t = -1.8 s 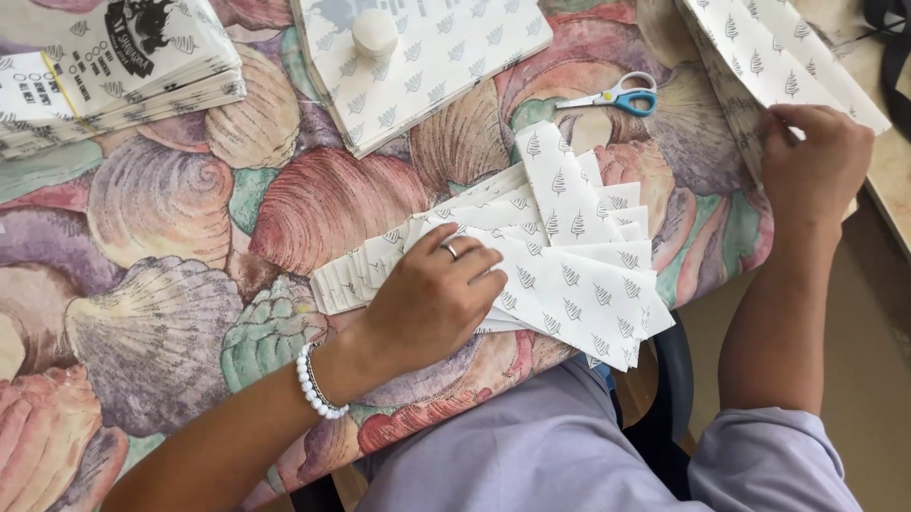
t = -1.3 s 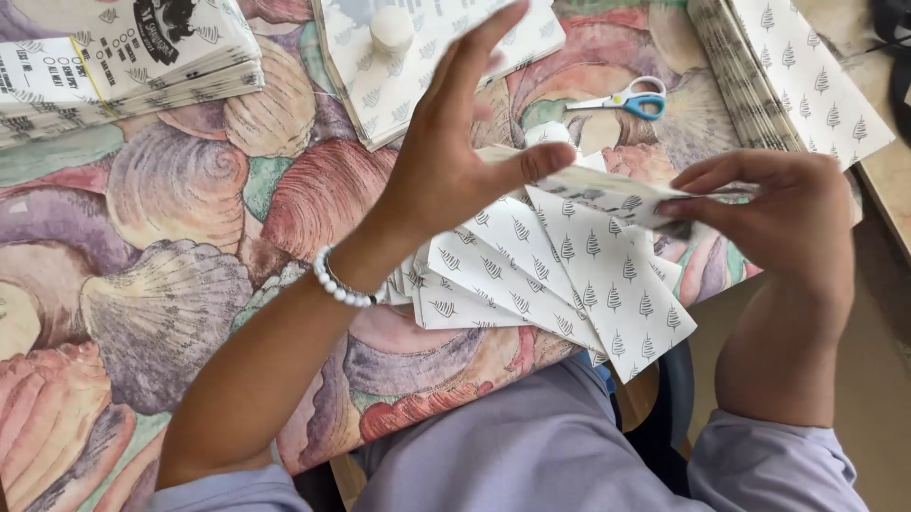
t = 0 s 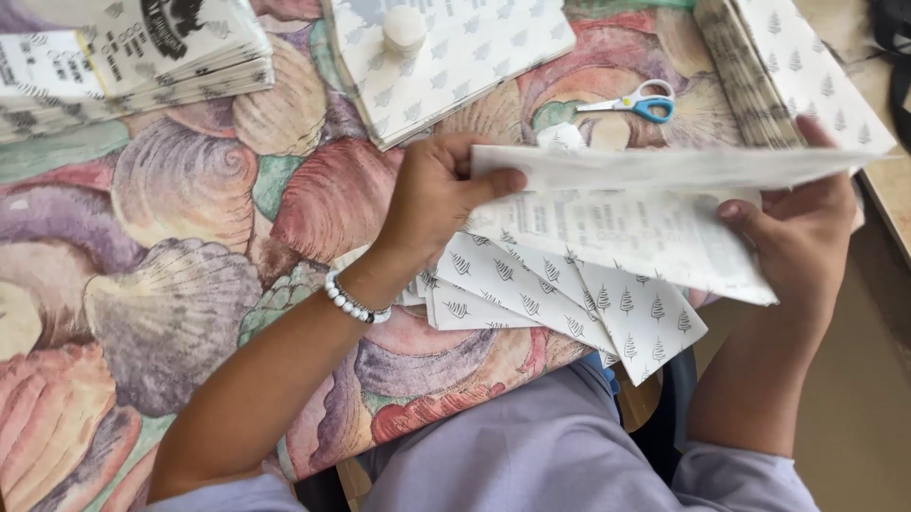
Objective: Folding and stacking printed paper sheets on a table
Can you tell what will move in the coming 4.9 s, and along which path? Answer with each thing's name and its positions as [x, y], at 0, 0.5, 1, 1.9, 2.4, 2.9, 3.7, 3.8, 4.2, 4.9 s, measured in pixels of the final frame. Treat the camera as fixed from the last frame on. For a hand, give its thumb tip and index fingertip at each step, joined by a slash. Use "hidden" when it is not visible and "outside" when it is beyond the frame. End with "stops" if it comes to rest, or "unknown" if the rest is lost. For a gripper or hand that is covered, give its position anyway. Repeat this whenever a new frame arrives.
bunch of folded fern-print paper sheets: [541, 284] [541, 284] [563, 273] [581, 259] [579, 255] [537, 257] [499, 266] [493, 266] [492, 105] [498, 107]
folded fern-print paper sheet: [662, 199] [662, 248] [693, 210] [735, 159] [679, 194] stops
left hand: [528, 183]/[522, 162] [529, 222]/[515, 198] [473, 267]/[512, 246] [474, 236]/[493, 249] [523, 353]/[560, 280] [527, 312]/[516, 274] [484, 274]/[482, 269] [473, 274]/[460, 276] [461, 237]/[209, 84] [480, 141]/[388, 35]
right hand: [735, 206]/[807, 121] [761, 231]/[782, 204] unknown

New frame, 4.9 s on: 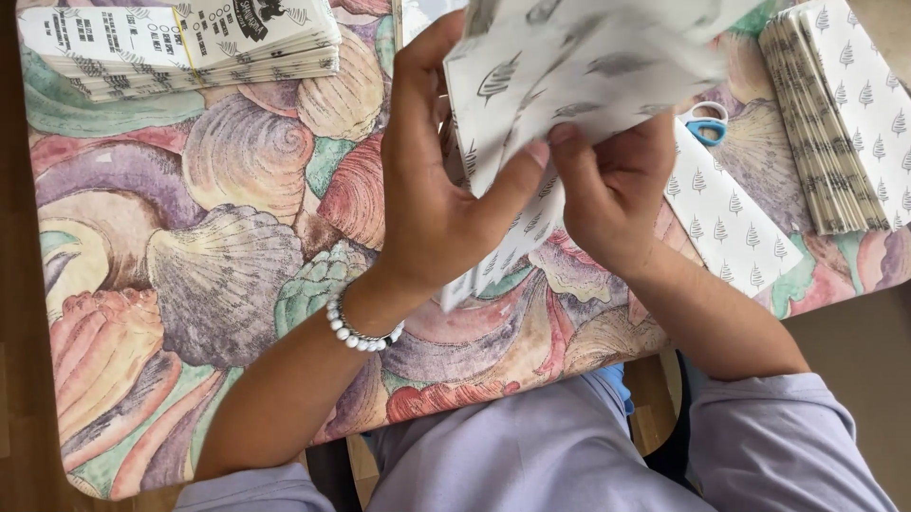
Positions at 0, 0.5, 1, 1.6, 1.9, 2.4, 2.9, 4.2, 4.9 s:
bunch of folded fern-print paper sheets: [555, 100] [543, 97] [542, 96] [554, 106] [555, 99] [575, 142] [576, 113] [545, 76] [523, 214]
left hand: [531, 135]/[459, 29] [524, 165]/[453, 53] [535, 162]/[466, 61] [530, 158]/[503, 117] [542, 166]/[501, 92] [539, 172]/[509, 135] [534, 157]/[491, 155] [504, 136]/[480, 155] [484, 295]/[467, 201]
right hand: [567, 124]/[593, 92] [542, 154]/[567, 95] [550, 158]/[577, 97] [548, 180]/[542, 152] [546, 175]/[533, 150] [537, 186]/[525, 143] [531, 174]/[512, 139] [525, 154]/[514, 122] [523, 186]/[493, 185]

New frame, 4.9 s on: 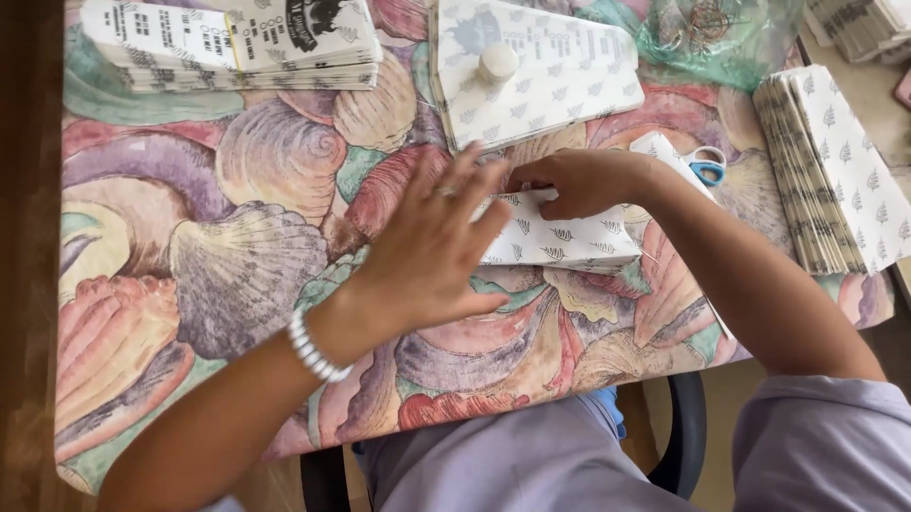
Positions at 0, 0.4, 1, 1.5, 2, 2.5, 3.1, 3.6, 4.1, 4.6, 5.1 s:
bunch of folded fern-print paper sheets: [541, 232] [520, 223] [518, 230] [522, 224] [522, 224] [538, 227] [532, 230] [488, 106] [521, 117] [557, 126] [544, 117]
left hand: [507, 303]/[500, 212] [462, 269]/[483, 219] [463, 259]/[464, 251] [460, 284]/[495, 255] [454, 263]/[456, 234] [454, 259]/[456, 237] [452, 259]/[452, 248] [494, 192]/[387, 67] [546, 190]/[494, 123] [544, 199]/[515, 155] [542, 181]/[514, 154]
right hand: [544, 205]/[514, 203] [546, 299]/[501, 177] [536, 276]/[508, 193] [562, 275]/[552, 275] [562, 267]/[546, 272] [584, 273]/[578, 277] [547, 251]/[549, 194] [519, 165]/[533, 147] [538, 194]/[559, 154] [541, 202]/[546, 175] [528, 207]/[523, 169]

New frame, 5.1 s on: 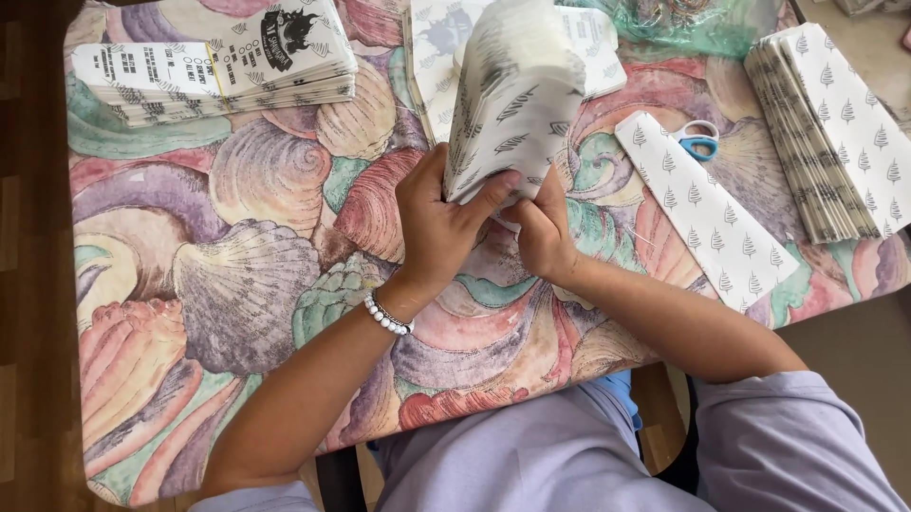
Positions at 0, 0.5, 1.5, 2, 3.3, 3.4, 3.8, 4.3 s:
bunch of folded fern-print paper sheets: [512, 114] [505, 115] [513, 134] [529, 143] [503, 221] [492, 218] stops
left hand: [510, 178]/[480, 154] [509, 174]/[484, 178] [488, 165]/[474, 181] [504, 165]/[491, 175] [389, 255]/[300, 173] [445, 287]/[414, 193] [438, 264]/[432, 211] [433, 260]/[424, 239]
right hand: [513, 203]/[502, 166] [511, 162]/[511, 126] [543, 178]/[523, 149] [556, 156]/[554, 139] [497, 200]/[528, 205] [493, 198]/[514, 203] [532, 266]/[483, 162] [537, 256]/[487, 164]

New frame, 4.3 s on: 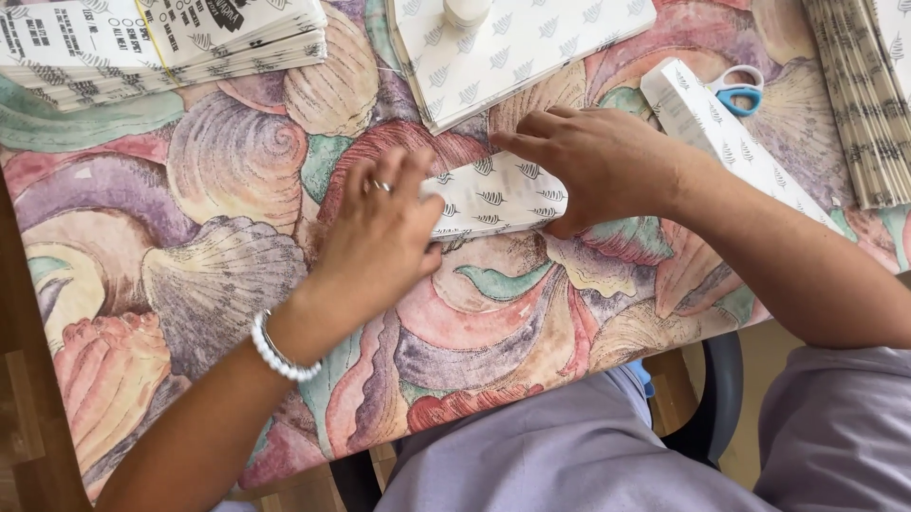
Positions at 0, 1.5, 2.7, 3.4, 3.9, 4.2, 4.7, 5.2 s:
bunch of folded fern-print paper sheets: [498, 195] [515, 188] [510, 189] [500, 198] [505, 185] [502, 187] [497, 202] [463, 133]
left hand: [431, 249]/[419, 226] [439, 245]/[438, 232] [430, 252]/[437, 210] [440, 250]/[433, 232] [455, 282]/[491, 231] [448, 268]/[496, 224] [452, 254]/[438, 237] [355, 214]/[184, 123]
right hand: [548, 238]/[488, 133] [581, 222]/[582, 215] [569, 237]/[564, 215] [538, 243]/[505, 170] [573, 234]/[555, 229] [558, 232]/[538, 214] [497, 189]/[477, 148] [513, 109]/[489, 84]

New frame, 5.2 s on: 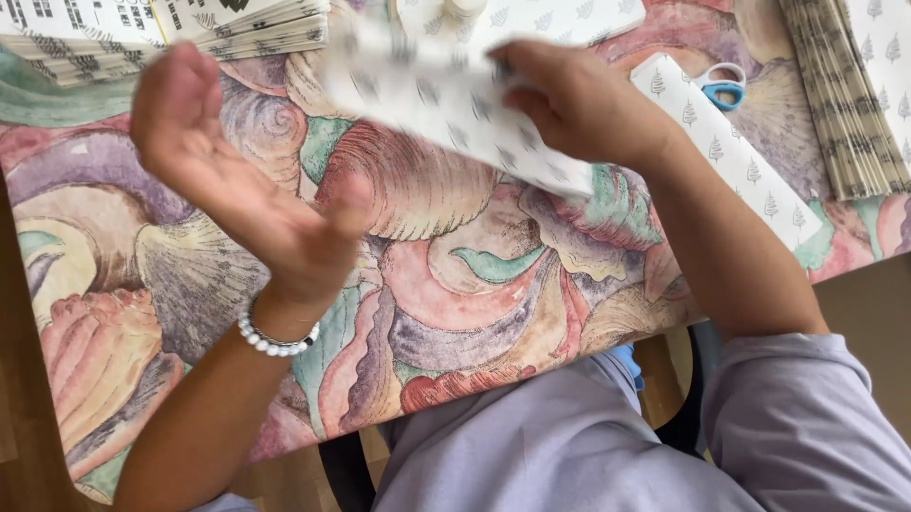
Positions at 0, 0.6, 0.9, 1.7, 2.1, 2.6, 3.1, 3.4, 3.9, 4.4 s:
bunch of folded fern-print paper sheets: [463, 114] [372, 35] [395, 23] [412, 16] [395, 28] [367, 67] [384, 82] [500, 80] [481, 136] [474, 145]
small white bottle: [463, 7] [463, 7] [463, 7] [463, 7] [463, 7] [463, 7] [463, 7] [463, 7] [463, 7] [474, 151]
left hand: [365, 169]/[205, 67] [405, 80]/[368, 45] [366, 83]/[320, 14] [368, 73]/[339, 6] [370, 64]/outside [392, 53]/[364, 44] [308, 7]/outside [359, 59]/outside [366, 157]/[362, 130] [367, 174]/[377, 146]
right hand: [512, 91]/[489, 66] [423, 64]/outside [419, 90]/[441, 7] [440, 100]/[465, 54] [424, 98]/[421, 65] [425, 119]/[425, 39] [454, 96]/[396, 15] [541, 52]/[469, 20] [460, 17]/outside [481, 174]/[486, 152]

